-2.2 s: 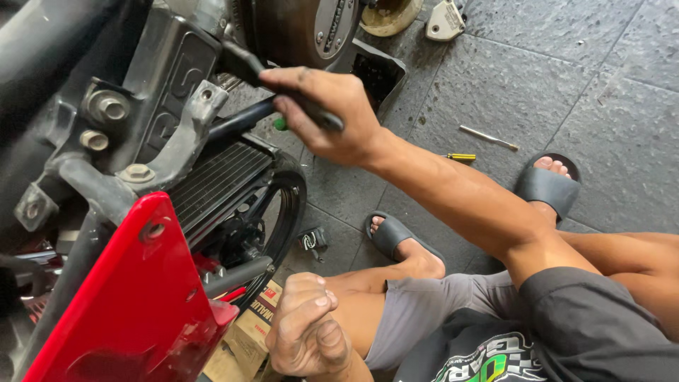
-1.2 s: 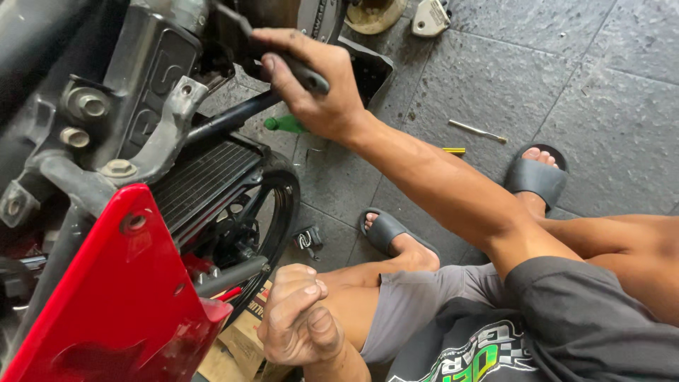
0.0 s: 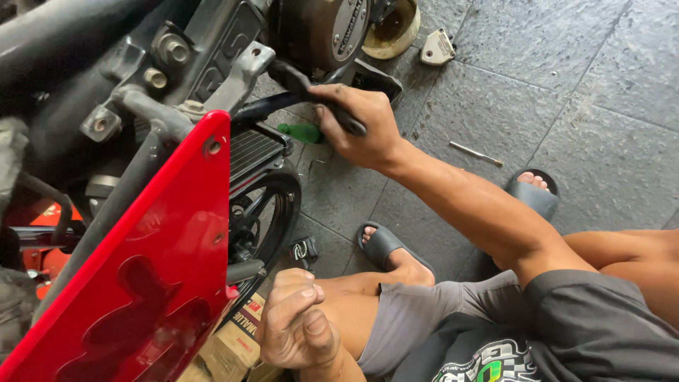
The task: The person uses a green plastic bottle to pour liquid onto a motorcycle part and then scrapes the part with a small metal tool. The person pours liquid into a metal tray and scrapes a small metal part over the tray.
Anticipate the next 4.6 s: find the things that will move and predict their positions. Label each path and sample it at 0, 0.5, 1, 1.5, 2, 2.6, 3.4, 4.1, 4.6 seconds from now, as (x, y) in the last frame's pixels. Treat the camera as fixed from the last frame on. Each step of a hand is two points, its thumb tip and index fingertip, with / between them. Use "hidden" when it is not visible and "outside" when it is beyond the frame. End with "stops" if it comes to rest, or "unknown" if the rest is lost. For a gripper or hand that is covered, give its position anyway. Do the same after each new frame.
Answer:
black-handled brush: (315, 95) (249, 109) (284, 93) (318, 100) (337, 108) (313, 91) (316, 52) (297, 63) (282, 111)
left hand: (316, 315)/(309, 288) (315, 323)/(307, 296) (318, 315)/(308, 286) (334, 304)/(323, 277) (324, 314)/(317, 289) (322, 322)/(313, 293) (325, 308)/(317, 283) (326, 298)/(318, 276) (333, 295)/(322, 272)
right hand: (316, 111)/(307, 90) (242, 116)/(230, 100) (279, 105)/(263, 87) (328, 117)/(316, 97) (334, 128)/(321, 107) (311, 92)/(300, 71) (308, 55)/(296, 38) (294, 67)/(282, 56) (282, 119)/(265, 106)

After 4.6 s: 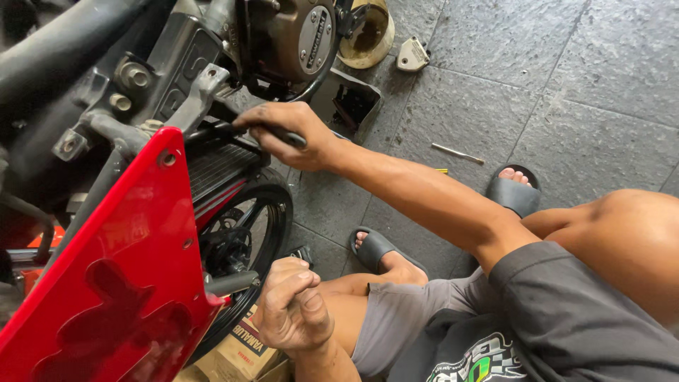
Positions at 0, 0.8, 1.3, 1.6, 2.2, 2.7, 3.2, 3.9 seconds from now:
black-handled brush: (260, 125) (254, 88) (255, 80) (257, 89) (278, 97) (257, 95) (269, 116) (285, 110)
left hand: (313, 293)/(304, 273) (309, 290)/(302, 272) (312, 290)/(303, 269) (315, 284)/(310, 268) (308, 279)/(302, 263) (314, 285)/(305, 266) (316, 281)/(309, 264) (298, 314)/(291, 287)
right hand: (261, 132)/(243, 121) (245, 90)/(229, 77) (253, 94)/(246, 83) (256, 106)/(239, 90) (275, 113)/(262, 100) (257, 108)/(236, 94) (276, 136)/(263, 115) (286, 126)/(274, 115)

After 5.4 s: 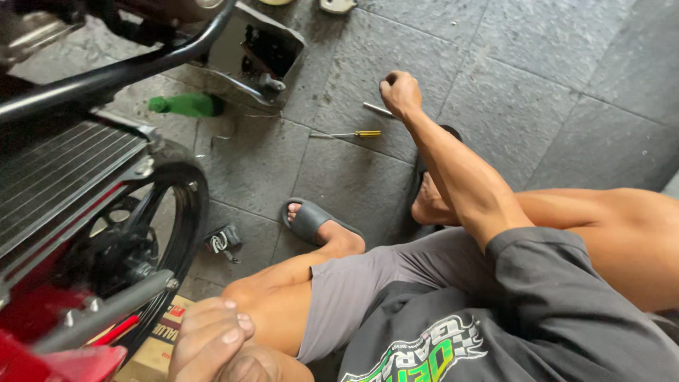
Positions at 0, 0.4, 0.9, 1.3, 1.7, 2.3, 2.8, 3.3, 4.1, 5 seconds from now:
green plastic bottle: (187, 105) (187, 105) (197, 133) (327, 212) (290, 112) (268, 108) (256, 71) (286, 34) (250, 82) (333, 81)
left hand: (244, 363)/(229, 336) (234, 365)/(219, 333) (235, 252)/(219, 243) (349, 214)/(301, 169) (326, 107)/(321, 72) (192, 68)/(251, 26) (139, 51)/outside (178, 64)/(245, 34) (311, 118)/(312, 101) (184, 74)/(226, 49)
right hand: (379, 76)/(380, 75) (224, 138)/(228, 111) (192, 147)/(181, 124) (318, 196)/(300, 159) (327, 141)/(347, 30) (279, 156)/(345, 8) (278, 110)/outside (280, 78)/outside (275, 123)/(313, 20) (355, 125)/(410, 10)

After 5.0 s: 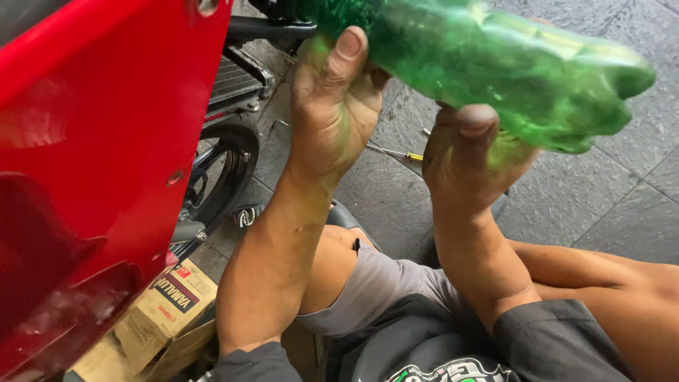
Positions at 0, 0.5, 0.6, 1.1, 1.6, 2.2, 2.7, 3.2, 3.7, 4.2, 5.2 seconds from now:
green plastic bottle: (483, 62) (471, 83) (482, 76) (578, 36) (547, 25) (446, 52) (448, 55) (420, 55) (400, 60) (426, 54) (411, 74)
left hand: (344, 35)/(376, 28) (400, 102)/(406, 91) (399, 108)/(401, 85) (415, 128)/(409, 101) (420, 150)/(414, 118) (417, 152)/(412, 121) (417, 154)/(406, 135) (415, 156)/(409, 125) (406, 148)/(395, 118) (353, 93)/(347, 71) (355, 101)/(365, 88)
right hand: (469, 115)/(534, 40) (464, 71)/(557, 41) (467, 67)/(559, 42) (506, 11)/outside (472, 20)/outside (428, 100)/(433, 58) (385, 103)/(453, 42) (378, 102)/(493, 47) (383, 103)/(446, 31) (412, 104)/(472, 26) (394, 126)/(447, 35)

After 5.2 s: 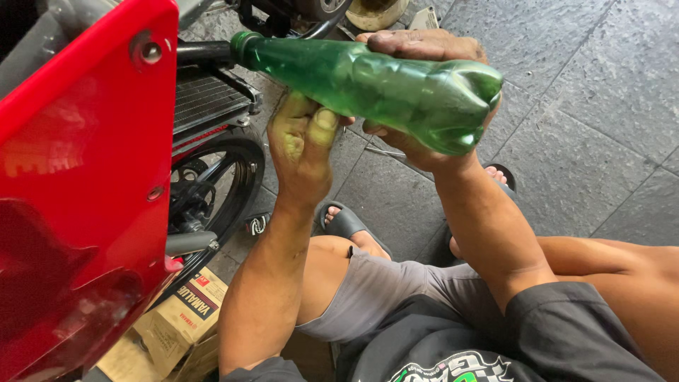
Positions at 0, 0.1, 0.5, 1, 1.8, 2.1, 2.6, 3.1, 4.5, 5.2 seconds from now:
green plastic bottle: (371, 84) (373, 84) (382, 72) (391, 61) (382, 63) (381, 64) (395, 69) (412, 44) (416, 43) (401, 119)
left hand: (329, 111)/(341, 98) (328, 112)/(341, 104) (328, 110)/(341, 81) (348, 112)/(355, 85) (391, 155)/(378, 119) (391, 157)/(379, 119) (390, 157)/(379, 122) (389, 156)/(378, 121) (367, 132)/(357, 114) (285, 56)/(303, 58)
right hand: (363, 132)/(399, 46) (365, 130)/(403, 47) (369, 117)/(424, 36) (380, 105)/(440, 26) (366, 103)/(412, 34) (375, 108)/(420, 38) (389, 111)/(448, 29) (389, 81)/(458, 21) (403, 77)/(453, 11) (395, 148)/(430, 98)

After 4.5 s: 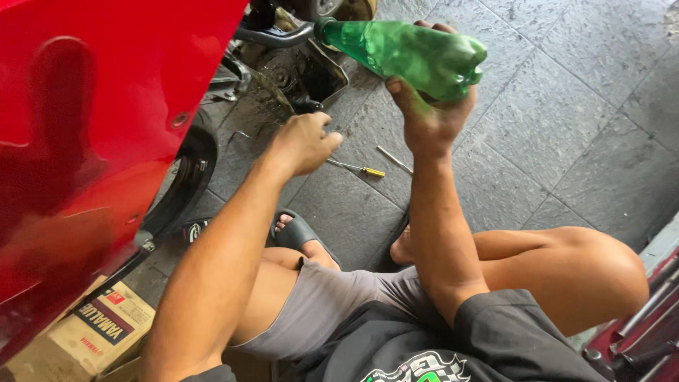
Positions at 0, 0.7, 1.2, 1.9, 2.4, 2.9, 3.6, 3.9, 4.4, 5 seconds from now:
green plastic bottle: (405, 54) (383, 122) (391, 88) (373, 116) (382, 112) (370, 116) (271, 101) (257, 111) (244, 103) (245, 105)
left hand: (338, 137)/(327, 120) (254, 55)/(273, 61) (247, 54)/(261, 46) (299, 57)/(313, 67) (277, 58)/(308, 49) (280, 61)/(294, 90) (253, 97)/(250, 86) (256, 114)/(237, 102) (241, 108)/(224, 105) (241, 108)/(225, 107)
right hand: (391, 82)/(438, 33) (375, 148)/(410, 107) (378, 104)/(411, 76) (365, 131)/(386, 107) (377, 123)/(396, 105) (402, 103)/(376, 107) (327, 53)/(296, 58) (306, 34)/(274, 28) (276, 63)/(272, 66) (278, 43)/(262, 56)

